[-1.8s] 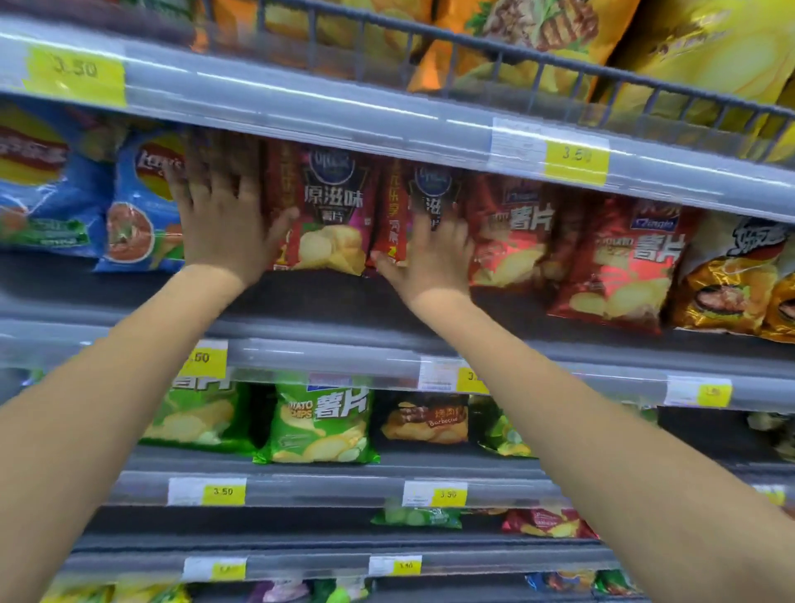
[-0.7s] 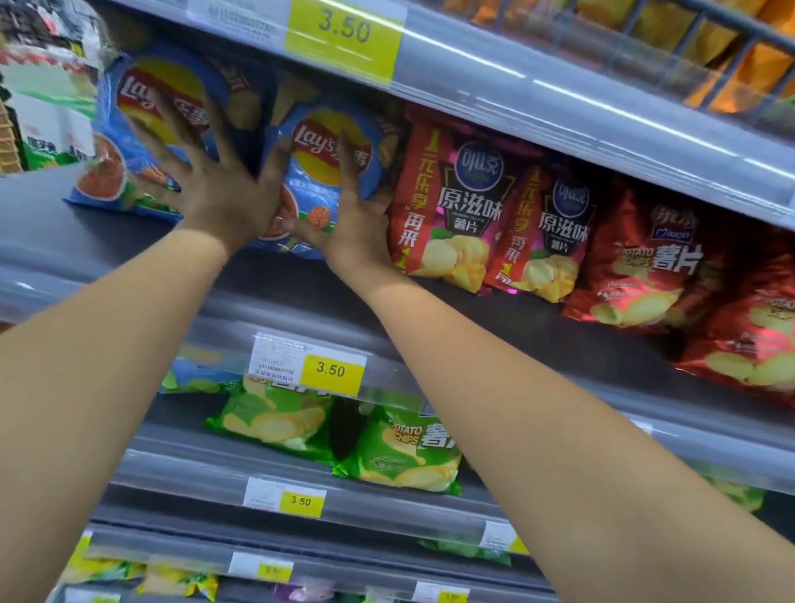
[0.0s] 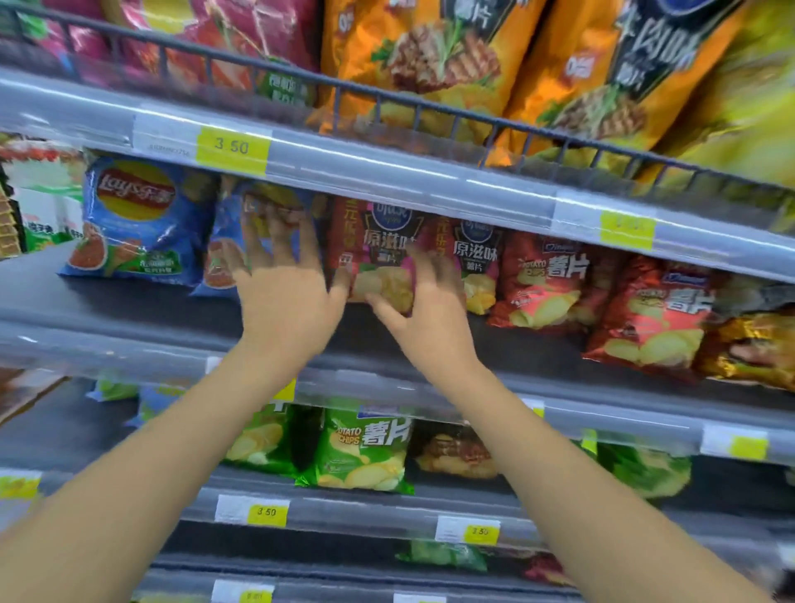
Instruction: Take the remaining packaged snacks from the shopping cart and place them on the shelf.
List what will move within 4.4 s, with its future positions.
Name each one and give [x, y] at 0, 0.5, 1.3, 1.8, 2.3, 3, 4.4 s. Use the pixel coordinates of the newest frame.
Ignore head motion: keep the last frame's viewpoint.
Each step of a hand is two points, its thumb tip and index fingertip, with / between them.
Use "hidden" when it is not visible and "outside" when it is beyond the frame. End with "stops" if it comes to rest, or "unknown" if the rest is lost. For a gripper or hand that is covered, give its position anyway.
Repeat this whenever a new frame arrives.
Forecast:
orange beef-flavor chip bag: [615, 75] [615, 75] [603, 65] stops
yellow Qinqin potato chip bag: [739, 124] [739, 124] [740, 101] outside [737, 103] [724, 110] [746, 103]
left hand: [346, 266]/[299, 216] [721, 268]/[645, 183] [641, 140]/outside outside outside [758, 126]/[772, 9] outside
right hand: [371, 296]/[408, 247] [696, 260]/[725, 221] [673, 122]/outside outside outside outside outside

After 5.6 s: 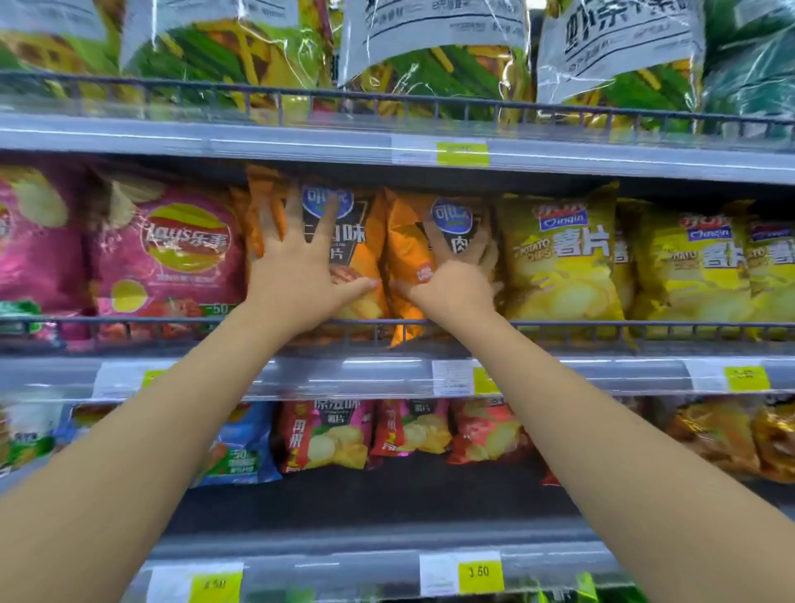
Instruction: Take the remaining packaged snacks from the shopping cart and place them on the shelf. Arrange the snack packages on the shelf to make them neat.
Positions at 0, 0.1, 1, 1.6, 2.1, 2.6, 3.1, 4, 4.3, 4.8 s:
orange beef-flavor chip bag: [441, 261] [435, 261] [437, 262] [430, 264] [408, 266] [405, 264] [431, 285] hidden hidden hidden
left hand: [377, 278]/[333, 192] [363, 273]/[323, 188] [376, 268]/[327, 187] [254, 239]/[212, 177] [230, 262]/[182, 192] [224, 230]/[179, 192] [561, 507]/[518, 414] unknown
right hand: [386, 278]/[425, 221] [388, 276]/[423, 209] [399, 255]/[439, 212] [406, 269]/[446, 233] [341, 254]/[406, 220] [361, 255]/[435, 231] [613, 547]/[664, 473] unknown

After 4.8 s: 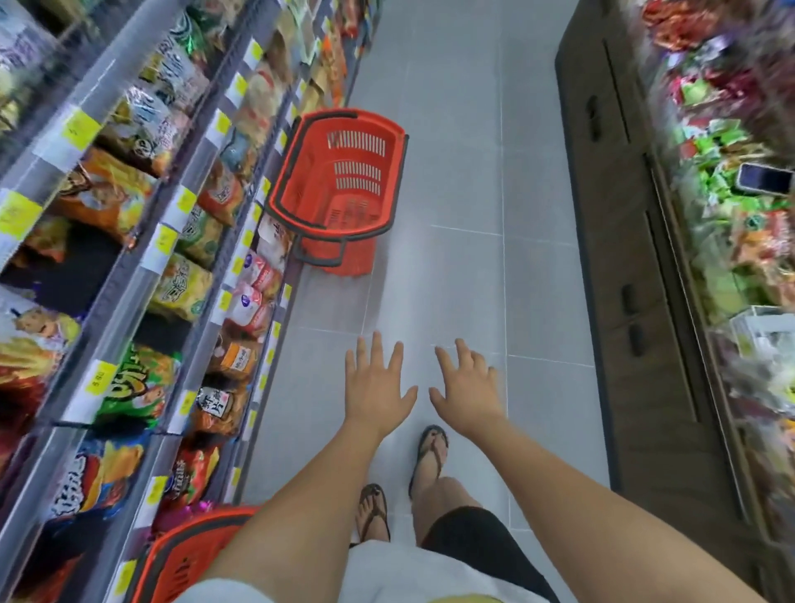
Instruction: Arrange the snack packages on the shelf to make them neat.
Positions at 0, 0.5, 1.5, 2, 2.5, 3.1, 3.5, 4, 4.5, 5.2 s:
left hand: [417, 380]/[397, 335] [445, 217]/[425, 186] [393, 69]/[372, 58] outside outside outside outside outside outside outside
right hand: [432, 384]/[441, 343] [464, 220]/[465, 192] [417, 67]/[413, 53] outside outside outside outside outside outside outside

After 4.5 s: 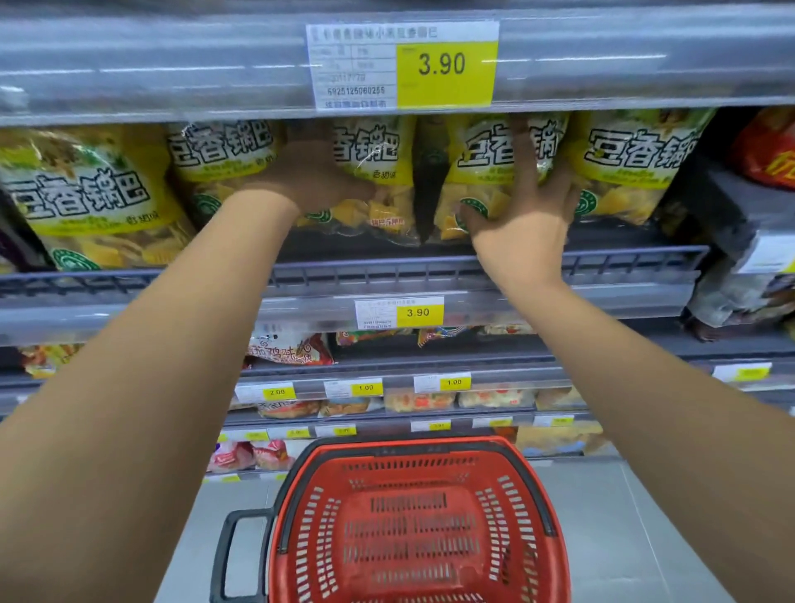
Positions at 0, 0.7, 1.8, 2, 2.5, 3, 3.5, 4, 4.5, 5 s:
left hand: [388, 185]/[350, 133] [303, 167]/[224, 115] [162, 209]/[60, 139] [166, 201]/[51, 126] [164, 193]/[35, 140] [318, 123]/outside outside outside outside outside
right hand: [459, 199]/[515, 124] [453, 205]/[517, 124] [309, 216]/[348, 126] [322, 217]/[353, 130] [329, 218]/[366, 151] [364, 128]/outside outside outside unknown

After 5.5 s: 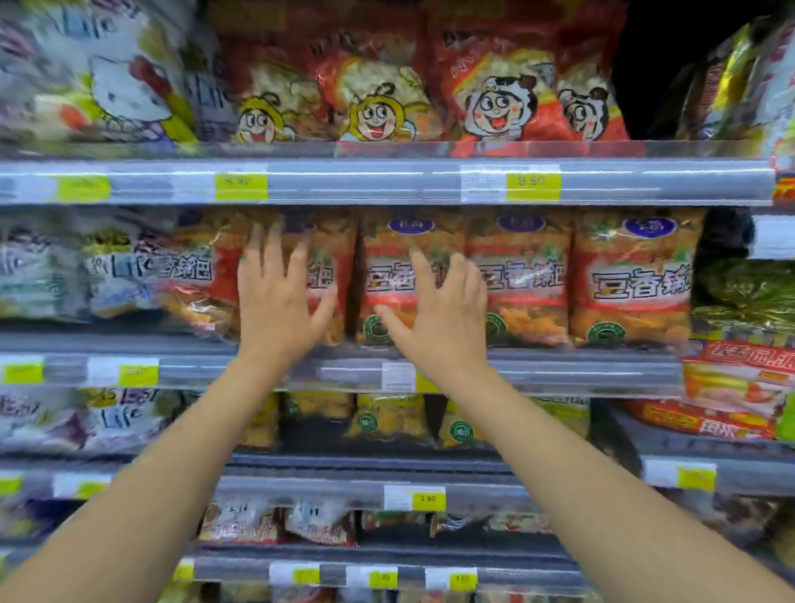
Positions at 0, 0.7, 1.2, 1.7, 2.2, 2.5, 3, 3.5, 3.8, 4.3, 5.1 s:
orange and red rice cracker bag: [205, 274] [216, 272] [201, 273] [205, 268] [179, 274] [179, 274] [176, 273] [181, 269] [189, 269] [175, 262] [175, 262]
left hand: [332, 283]/[301, 243] [206, 244]/[148, 221] [228, 258]/[169, 239] [223, 257]/[171, 240] [325, 254]/[295, 230] [322, 254]/[289, 243] [223, 254]/[158, 229] [220, 256]/[145, 239] [229, 252]/[157, 238] [308, 120]/[264, 62] [422, 70]/[372, 43]
right hand: [382, 302]/[419, 254] [353, 307]/[387, 243] [285, 297]/[323, 242] [264, 305]/[292, 234] [381, 277]/[408, 233] [380, 275]/[407, 234] [367, 290]/[391, 240] [359, 296]/[380, 250] [358, 297]/[380, 250] [404, 159]/[438, 101] [475, 84]/[494, 41]

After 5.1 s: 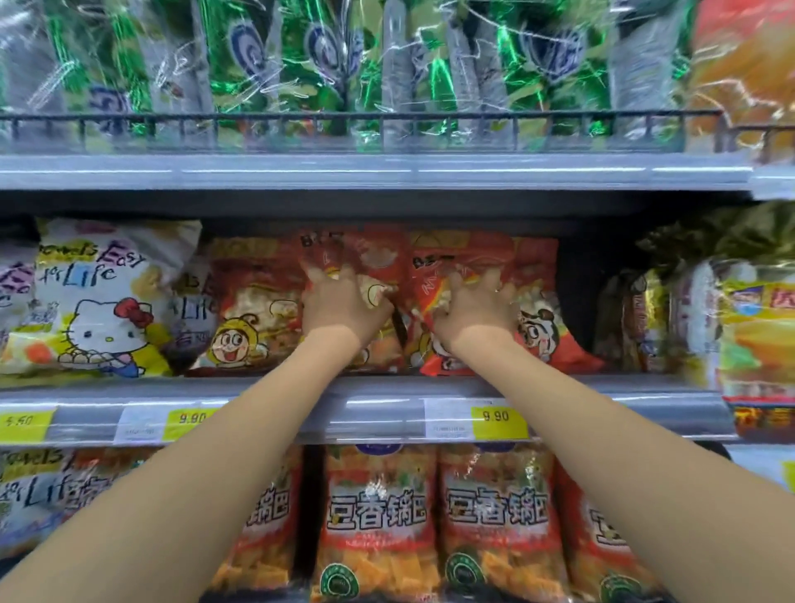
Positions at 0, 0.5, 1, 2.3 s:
left hand: [390, 297]/[347, 274] [408, 296]/[364, 254] [409, 313]/[391, 280] [492, 310]/[457, 269]
right hand: [438, 308]/[451, 274] [416, 304]/[460, 276] [411, 305]/[467, 285] [507, 300]/[518, 293]

